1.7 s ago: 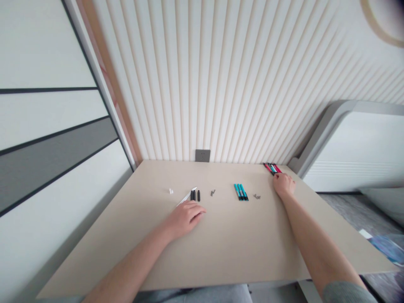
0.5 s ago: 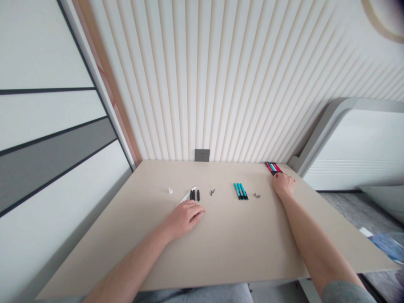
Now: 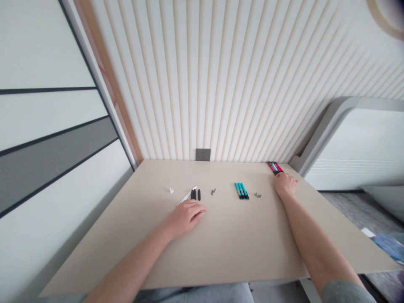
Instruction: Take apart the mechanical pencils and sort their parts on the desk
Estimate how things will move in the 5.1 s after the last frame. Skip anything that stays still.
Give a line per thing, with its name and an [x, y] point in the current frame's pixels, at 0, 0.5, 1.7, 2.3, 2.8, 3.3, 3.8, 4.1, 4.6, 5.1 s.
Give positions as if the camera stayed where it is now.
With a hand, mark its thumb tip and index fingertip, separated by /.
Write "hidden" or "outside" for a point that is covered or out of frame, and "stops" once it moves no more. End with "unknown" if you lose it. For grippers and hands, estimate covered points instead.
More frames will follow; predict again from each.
black pencil grip: [192, 194] [192, 194] [192, 194] [192, 196] [193, 195] [192, 192] [199, 198] stops
small metal spring: [212, 193] [212, 193] [212, 193] [212, 193] [212, 193] [213, 195] [210, 192] [207, 195] stops
small metal spring: [214, 190] [214, 190] hidden hidden [210, 200] [208, 199] [197, 204] stops
left hand: [202, 213]/[207, 214] [202, 214]/[207, 214] [190, 205]/[193, 197] [190, 203]/[193, 200] [191, 201]/[191, 203] [189, 197]/[191, 196] [193, 204]/[198, 202] [194, 205]/[199, 202] stops
right hand: [279, 176]/[278, 178] [279, 175]/[278, 178] [200, 204]/[196, 197] [216, 195]/[214, 192] [216, 194]/[214, 192] [216, 194]/[216, 194] [214, 195]/[209, 194] [210, 197]/[208, 196] [208, 199]/[205, 198] [207, 200]/[204, 199]

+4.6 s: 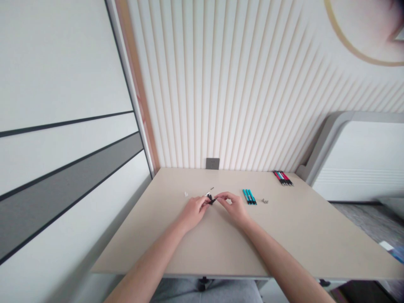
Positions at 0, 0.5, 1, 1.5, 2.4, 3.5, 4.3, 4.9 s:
black pencil grip: [210, 202] [211, 201] [210, 200] [204, 193] [200, 193] [201, 191] [201, 194] [209, 203]
thin white lead tube: hidden hidden hidden hidden [203, 200] [204, 211] [203, 226] [226, 191]
small metal spring: [212, 189] [212, 189] [212, 189] [212, 189] [222, 196] [219, 197] stops
left hand: [208, 206]/[212, 204] [208, 206]/[212, 204] [208, 205]/[212, 203] [202, 197]/[204, 196] [198, 198]/[199, 198] [199, 196]/[202, 192] [202, 198]/[204, 195] [209, 206]/[210, 203]
right hand: [219, 199]/[216, 198] [218, 199]/[215, 199] [217, 198]/[215, 196] [212, 187]/[209, 185] [228, 198]/[225, 197] [205, 223]/[201, 224] [206, 228]/[204, 232] [229, 190]/[229, 189]

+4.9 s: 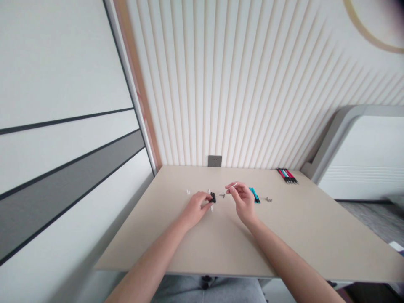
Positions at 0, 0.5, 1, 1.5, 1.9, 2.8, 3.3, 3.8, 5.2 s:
teal pencil barrel: [249, 195] [249, 195] [249, 195] [249, 195] [249, 195] [249, 195] [250, 192] [243, 190] [236, 185]
black pencil grip: [211, 201] [212, 201] [212, 200] [211, 199] [212, 198] [210, 197] [206, 193] [208, 196] [214, 209]
thin white lead tube: [229, 189] [224, 193] [221, 194] [223, 194] [222, 194] [218, 195] [212, 188] [215, 189] [225, 210]
left hand: [211, 203]/[213, 201] [211, 203]/[212, 201] [211, 203]/[213, 200] [211, 201]/[213, 199] [211, 201]/[216, 197] [210, 200]/[213, 198] [206, 197]/[208, 194] [208, 200]/[210, 198] [213, 211]/[217, 209]
right hand: [232, 188]/[232, 187] [228, 193]/[228, 190] [219, 198]/[218, 192] [223, 194]/[222, 194] [222, 196]/[219, 195] [223, 195]/[221, 187] [248, 191]/[247, 191] [245, 191]/[242, 190] [236, 184]/[233, 184]

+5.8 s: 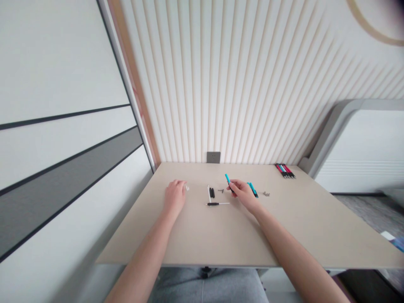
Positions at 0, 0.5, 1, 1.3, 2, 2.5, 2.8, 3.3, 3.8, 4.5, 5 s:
teal pencil barrel: [230, 184] [228, 185] [228, 186] [228, 186] [222, 192] [218, 195] [218, 196] [222, 187] [229, 180] [227, 186] [222, 192]
black pencil grip: [213, 204] [213, 204] [213, 204] [213, 204] [213, 204] [213, 204] [213, 204] [213, 203] [210, 197] [202, 188] [207, 193]
thin white lead tube: [224, 204] [224, 204] [224, 204] [224, 204] [224, 204] [224, 204] [224, 204] [223, 203] [221, 197] [212, 186] hidden
left hand: [184, 187]/[188, 183] [181, 190]/[188, 187] [181, 189]/[185, 187] [182, 187]/[183, 186] [194, 184]/[196, 185] [209, 197]/[209, 197] [210, 198]/[209, 196] [211, 200]/[211, 196] [209, 198]/[211, 198] [201, 191]/[202, 190] [208, 196]/[209, 194]
right hand: [230, 184]/[227, 184] [229, 185]/[226, 185] [228, 185]/[225, 185] [228, 187]/[225, 187] [223, 194]/[220, 192] [220, 198]/[217, 196] [219, 198]/[216, 197] [223, 191]/[220, 189] [231, 182]/[227, 180] [229, 188]/[226, 185] [224, 193]/[220, 191]

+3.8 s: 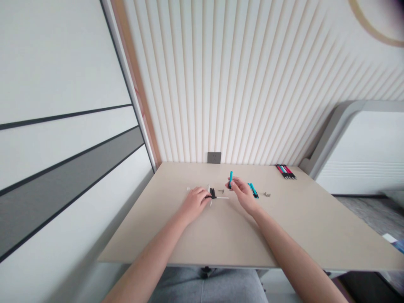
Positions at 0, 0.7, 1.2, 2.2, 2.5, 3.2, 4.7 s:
teal pencil barrel: [230, 180] [228, 186] [223, 192] [223, 194] [223, 196] [223, 194] [223, 190]
black pencil grip: [211, 197] [203, 188] [208, 193] stops
thin white lead tube: [222, 198] [213, 186] hidden hidden hidden hidden hidden
left hand: [210, 199]/[212, 198] [202, 191]/[203, 190] [208, 196]/[209, 195] [208, 196]/[209, 195] [208, 196]/[209, 195] [209, 196]/[210, 191] [208, 194]/[210, 195]
right hand: [232, 183]/[228, 181] [230, 188]/[227, 186] [225, 194]/[221, 191] [225, 190]/[221, 192] [223, 193]/[225, 201] [224, 192]/[225, 201] [227, 189]/[226, 192]

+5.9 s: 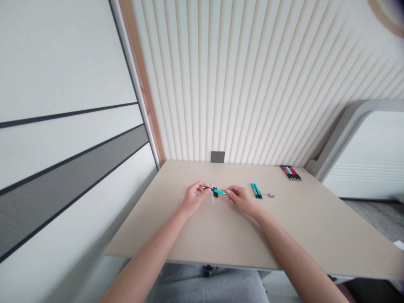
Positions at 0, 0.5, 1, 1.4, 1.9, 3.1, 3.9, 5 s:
teal pencil barrel: [224, 194] [209, 203] [211, 196] [202, 190] [206, 193] [209, 193] [211, 195] [213, 191]
black pencil grip: [209, 189] [204, 187] [211, 180] [213, 182] [219, 190] [222, 190] [225, 194] [228, 192]
metal pencil cone tip: [269, 194] [269, 194] [269, 194] [269, 194] hidden [240, 186] [231, 193] [235, 192]
left hand: [209, 189]/[208, 188] [205, 184]/[208, 184] [214, 193]/[217, 190] [206, 189]/[208, 185] [208, 194]/[210, 193] [209, 194]/[213, 192] [213, 197]/[215, 194] [208, 192]/[209, 192]
right hand: [227, 192]/[225, 195] [212, 221]/[205, 211] [209, 216]/[207, 203] [224, 194]/[220, 192] [267, 192]/[267, 195] [241, 186]/[240, 185] [231, 195]/[229, 191] [234, 189]/[231, 190]

